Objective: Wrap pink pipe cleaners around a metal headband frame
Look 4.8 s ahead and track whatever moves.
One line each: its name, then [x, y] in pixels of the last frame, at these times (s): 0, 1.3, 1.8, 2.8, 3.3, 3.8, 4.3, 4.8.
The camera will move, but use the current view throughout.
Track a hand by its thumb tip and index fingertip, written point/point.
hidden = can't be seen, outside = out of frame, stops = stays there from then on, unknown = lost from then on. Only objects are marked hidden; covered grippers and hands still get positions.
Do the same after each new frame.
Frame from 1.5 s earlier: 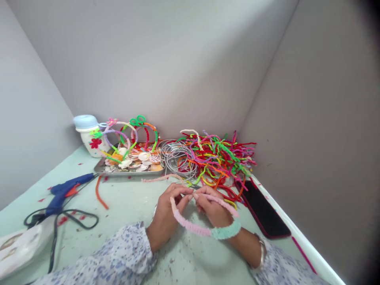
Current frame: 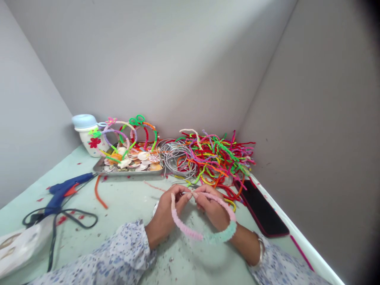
pink and mint fuzzy headband: [209, 238] [208, 239] [206, 237] [215, 234] [223, 237] [219, 236] [214, 249] [212, 243]
pale peach-pink pipe cleaner: [165, 190] [161, 197] [186, 207] stops
left hand: [191, 194]/[191, 196] [192, 195]/[190, 204] [193, 196]/[190, 208] [186, 195]/[190, 190] [191, 198]/[194, 196] [190, 197]/[192, 200] stops

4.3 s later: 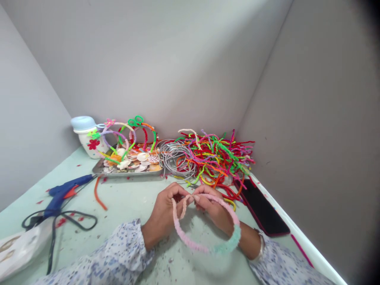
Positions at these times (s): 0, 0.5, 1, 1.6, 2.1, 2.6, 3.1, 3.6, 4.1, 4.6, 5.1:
pink and mint fuzzy headband: [214, 249] [212, 243] [208, 243] [212, 246] [204, 246] [209, 250] [202, 253] [201, 245] [199, 256] [203, 229] [204, 238]
pale peach-pink pipe cleaner: [185, 206] [186, 205] [184, 204] [186, 203] [183, 201] [185, 203] [171, 210] [168, 211] [166, 211] [174, 203] [174, 204]
left hand: [193, 198]/[190, 202] [193, 197]/[191, 201] [190, 196]/[185, 203] [188, 196]/[186, 203] [190, 193]/[183, 202] [188, 194]/[186, 202] [189, 194]/[182, 203] [186, 190]/[182, 200] [187, 193]/[181, 202] [186, 190]/[188, 193] [188, 194]/[191, 192]

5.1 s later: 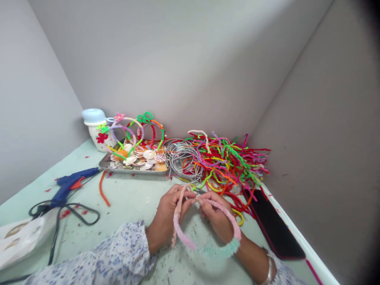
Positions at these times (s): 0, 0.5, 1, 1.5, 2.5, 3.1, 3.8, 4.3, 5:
pink and mint fuzzy headband: [209, 252] [206, 257] [204, 253] [202, 251] [206, 256] [208, 260] [208, 266] [206, 260] [205, 269]
pale peach-pink pipe cleaner: [178, 209] [179, 208] [179, 206] [179, 206] [179, 206] [179, 202] [174, 186] [172, 187] [172, 189]
left hand: [194, 200]/[197, 199] [194, 200]/[195, 203] [195, 199]/[193, 201] [195, 201]/[192, 207] [195, 198]/[191, 208] [194, 194]/[195, 198] [197, 201]/[198, 201] [195, 202]/[192, 209] [196, 203]/[192, 210]

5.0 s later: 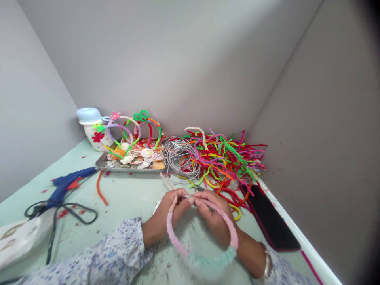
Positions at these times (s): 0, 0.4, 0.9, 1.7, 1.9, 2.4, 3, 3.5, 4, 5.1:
pink and mint fuzzy headband: [203, 262] [199, 267] [197, 265] [191, 267] [190, 266] [209, 225] [243, 189] [234, 181] [222, 195] [208, 232]
pale peach-pink pipe cleaner: [170, 186] [172, 186] [169, 186] [172, 186] [172, 186] [173, 186] [193, 190] [177, 192] [169, 194] [164, 202]
left hand: [194, 199]/[191, 206] [193, 201]/[190, 207] [194, 199]/[191, 205] [193, 198]/[189, 206] [192, 198]/[189, 206] [195, 198]/[191, 197] [199, 211]/[204, 211] [193, 200]/[194, 189] [191, 197]/[190, 199] [195, 200]/[187, 203]
right hand: [198, 200]/[193, 199] [198, 202]/[194, 201] [200, 200]/[194, 199] [200, 201]/[194, 200] [199, 201]/[194, 201] [204, 192]/[200, 193] [211, 184]/[210, 192] [203, 193]/[202, 199] [198, 197]/[198, 204] [196, 199]/[195, 206]

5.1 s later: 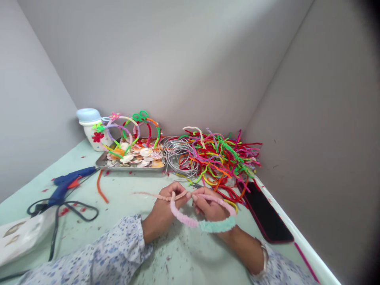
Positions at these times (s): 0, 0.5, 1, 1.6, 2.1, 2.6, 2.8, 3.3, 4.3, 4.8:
pink and mint fuzzy headband: [205, 226] [202, 236] [200, 242] [196, 250] [199, 241] [211, 216] [212, 218] [214, 241] [202, 272] [199, 279]
pale peach-pink pipe cleaner: [163, 198] [160, 199] [159, 200] [158, 200] [160, 198] [168, 189] [173, 183] [173, 180] [168, 186] [164, 187]
left hand: [193, 195]/[185, 199] [191, 193]/[185, 198] [190, 192]/[184, 199] [188, 193]/[183, 201] [190, 189]/[187, 201] [185, 186]/[186, 185] [179, 183]/[182, 191] [184, 184]/[187, 191] [188, 193]/[186, 199] [186, 197]/[188, 205]
right hand: [194, 195]/[193, 202] [194, 196]/[193, 201] [194, 197]/[193, 201] [193, 200]/[191, 204] [197, 194]/[195, 196] [204, 186]/[201, 189] [204, 185]/[202, 188] [203, 188]/[201, 194] [194, 197]/[192, 202] [193, 200]/[190, 204]

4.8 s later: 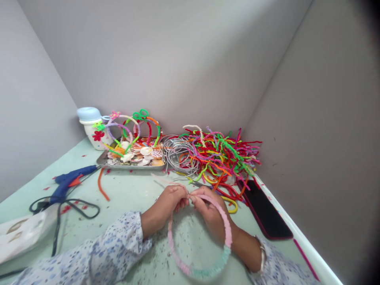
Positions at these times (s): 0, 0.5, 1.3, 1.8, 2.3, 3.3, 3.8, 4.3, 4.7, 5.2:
pink and mint fuzzy headband: [199, 274] [196, 279] [206, 254] [208, 257] [209, 257] [209, 258] [209, 255] [208, 255] [206, 254] [203, 256]
pale peach-pink pipe cleaner: [164, 185] [166, 185] [182, 191] [178, 188] [161, 191] [154, 204] [153, 207] [152, 207] [189, 189] [189, 188]
left hand: [186, 195]/[188, 203] [186, 198]/[186, 203] [190, 193]/[193, 189] [191, 191]/[194, 190] [191, 191]/[193, 195] [191, 191]/[193, 195] [190, 190]/[192, 196] [192, 190]/[192, 197] stops
right hand: [193, 197]/[191, 201] [193, 199]/[188, 202] [199, 188]/[197, 191] [198, 190]/[196, 193] [198, 189]/[196, 193] [198, 189]/[196, 192] [200, 187]/[196, 189] [201, 187]/[196, 189] stops

